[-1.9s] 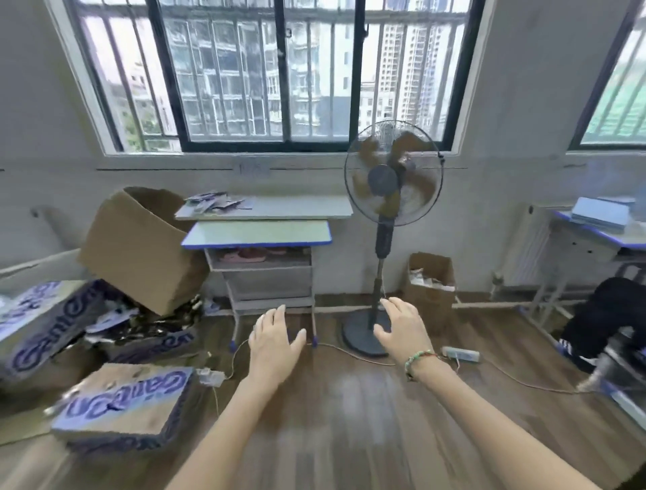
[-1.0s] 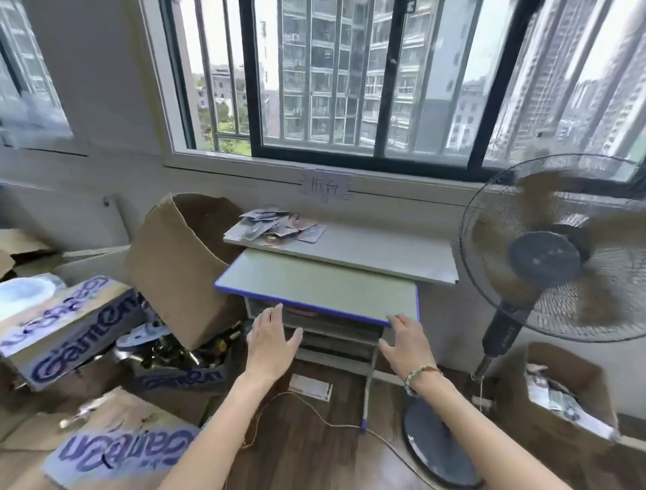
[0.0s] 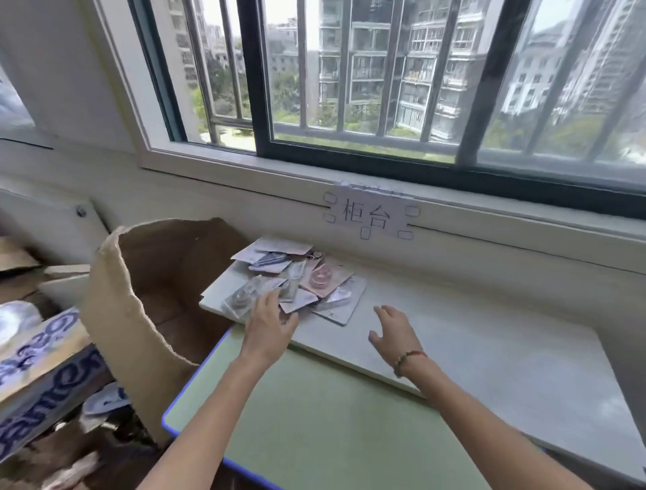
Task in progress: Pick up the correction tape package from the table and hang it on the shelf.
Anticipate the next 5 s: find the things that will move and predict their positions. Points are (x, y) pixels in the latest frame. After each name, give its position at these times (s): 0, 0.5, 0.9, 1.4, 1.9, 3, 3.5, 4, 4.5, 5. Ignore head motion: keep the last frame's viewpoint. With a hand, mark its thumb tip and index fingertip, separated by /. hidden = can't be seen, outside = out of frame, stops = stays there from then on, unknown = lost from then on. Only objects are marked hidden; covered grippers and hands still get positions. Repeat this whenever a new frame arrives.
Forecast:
pink correction tape package: (323, 277) (323, 277) (331, 276) (335, 283) (350, 329) (363, 342) outside hidden hidden hidden
white correction tape package: (340, 300) (338, 296) (362, 300) (379, 306) (403, 344) (453, 390) outside hidden hidden hidden
left hand: (294, 317)/(278, 294) (298, 280)/(288, 261) (324, 275)/(323, 260) (331, 285)/(331, 278) (348, 335)/(340, 313) (375, 373)/(345, 333) outside unknown
right hand: (370, 328)/(376, 304) (341, 304)/(336, 284) (374, 334)/(370, 318) (375, 316)/(382, 298) (383, 345)/(412, 330) (420, 406)/(491, 384) outside unknown

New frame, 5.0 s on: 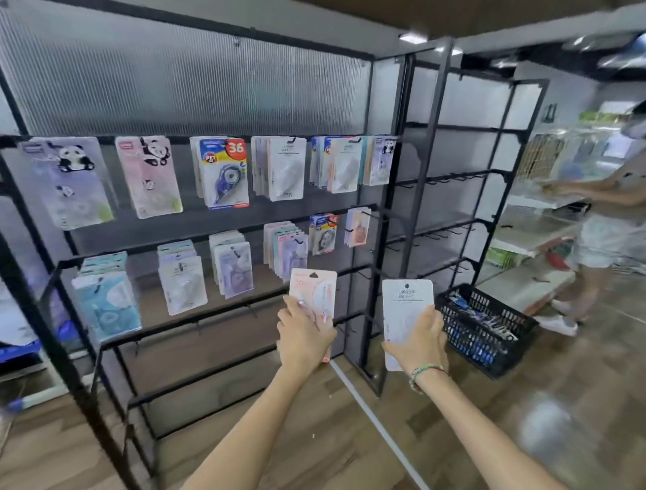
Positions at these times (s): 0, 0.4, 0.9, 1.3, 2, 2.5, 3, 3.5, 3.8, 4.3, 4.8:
pink correction tape package: (312, 307) (333, 272) (340, 258) (339, 259) (330, 258) (319, 249) (319, 244) (319, 244) (319, 244) hidden hidden
white correction tape package: (409, 322) (410, 272) (404, 238) (398, 236) (386, 235) (369, 226) (367, 223) (367, 223) hidden hidden hidden
left hand: (322, 318)/(291, 303) (350, 274)/(320, 258) (367, 254)/(338, 244) (368, 254)/(338, 244) (357, 251)/(327, 238) (345, 243)/(319, 232) (347, 244)/(316, 231) (322, 274)/(289, 264) (237, 370)/(182, 377) unknown
right hand: (385, 340)/(433, 304) (393, 288)/(426, 260) (395, 254)/(408, 231) (390, 252)/(400, 229) (377, 249)/(389, 223) (360, 242)/(373, 216) (363, 244)/(376, 224) (337, 266)/(331, 244) (259, 334)/(240, 302) outside unknown

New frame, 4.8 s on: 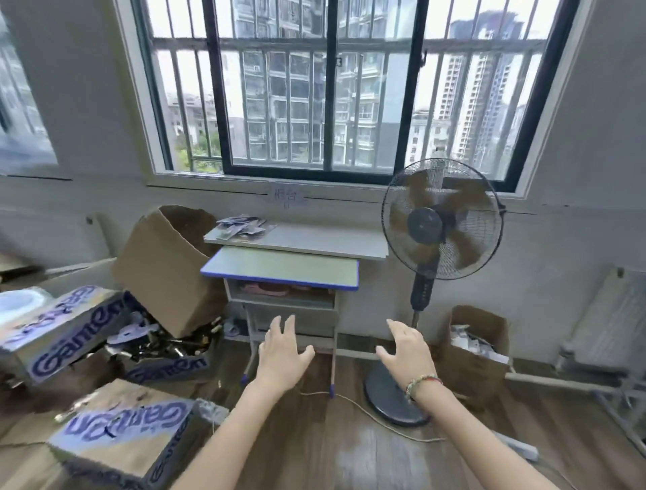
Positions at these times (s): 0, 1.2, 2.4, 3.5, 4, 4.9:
beige correction tape package: hidden (228, 213) (236, 222) (233, 231) (265, 223) (556, 425)
purple correction tape package: hidden (250, 212) (261, 214) (266, 233) (293, 222) outside
left hand: (310, 342)/(290, 312) (234, 238)/(219, 228) (240, 234)/(229, 227) (241, 245)/(223, 235) (274, 235)/(260, 222) outside/(585, 409)
right hand: (377, 342)/(389, 315) (270, 236)/(275, 230) (277, 223)/(277, 224) (266, 246)/(279, 235) (294, 238)/(320, 229) outside

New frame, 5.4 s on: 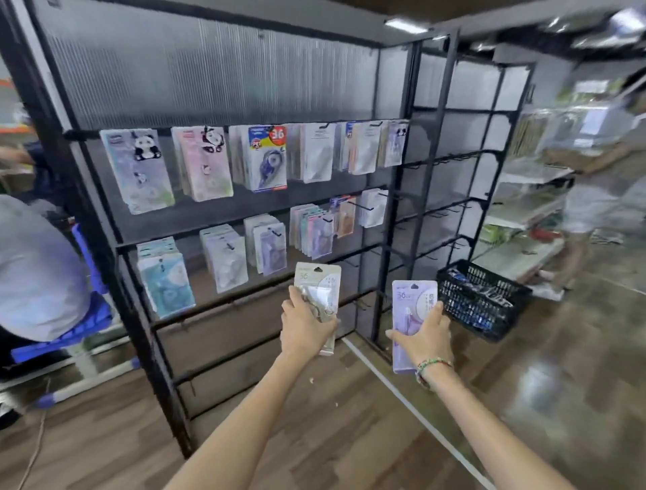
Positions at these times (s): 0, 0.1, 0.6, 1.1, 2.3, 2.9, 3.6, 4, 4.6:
beige correction tape package: (316, 301) (334, 283) (355, 241) (361, 234) (359, 239) (346, 234) (339, 227) stops
purple correction tape package: (414, 321) (420, 298) (424, 244) (420, 215) (408, 213) (393, 210) (382, 203) (391, 196) hidden
left hand: (338, 318)/(293, 288) (355, 295)/(314, 268) (375, 245)/(346, 226) (389, 229)/(357, 215) (388, 232)/(358, 219) (373, 225)/(345, 216) (366, 220)/(335, 209) (374, 223)/(348, 213) (325, 313)/(292, 317)
right hand: (387, 329)/(442, 300) (395, 306)/(446, 281) (406, 252)/(439, 232) (408, 224)/(425, 206) (398, 222)/(407, 206) (383, 221)/(393, 205) (373, 216)/(388, 199) (387, 223)/(391, 206) (334, 281)/(314, 262)

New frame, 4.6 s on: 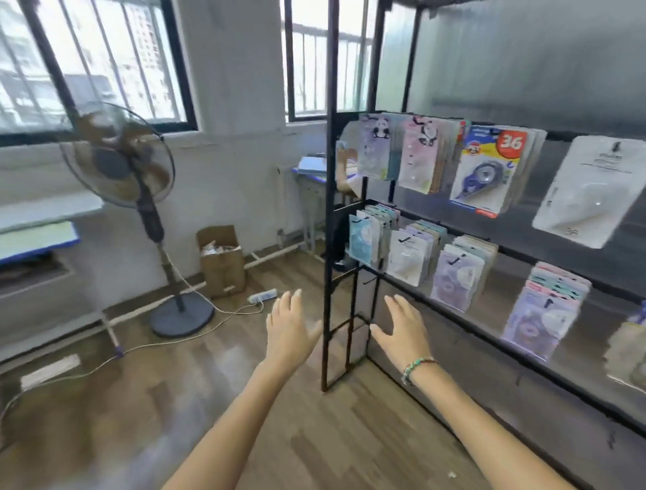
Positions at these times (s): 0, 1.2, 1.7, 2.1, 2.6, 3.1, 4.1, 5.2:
white correction tape package: hidden hidden outside outside outside outside outside (77, 191)
beige correction tape package: hidden hidden outside outside outside outside outside (92, 195)
left hand: (320, 318)/(299, 289) outside outside outside outside outside outside (58, 187)/(56, 179)
right hand: (371, 319)/(387, 291) outside outside outside outside outside outside (73, 199)/(99, 189)

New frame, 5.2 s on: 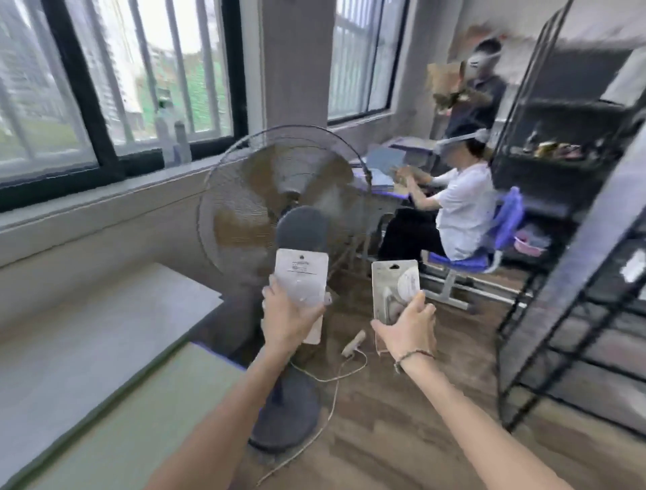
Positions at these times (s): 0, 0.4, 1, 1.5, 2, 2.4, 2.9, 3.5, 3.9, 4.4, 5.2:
white correction tape package: (300, 291) (535, 304) outside outside outside outside outside outside outside outside hidden
beige correction tape package: (396, 301) outside outside outside outside outside outside outside outside outside hidden
left hand: (329, 300)/(281, 281) (573, 324)/(515, 289) outside outside outside outside outside outside outside outside outside
right hand: (370, 318)/(423, 290) (630, 363)/outside outside outside outside outside outside outside outside outside outside

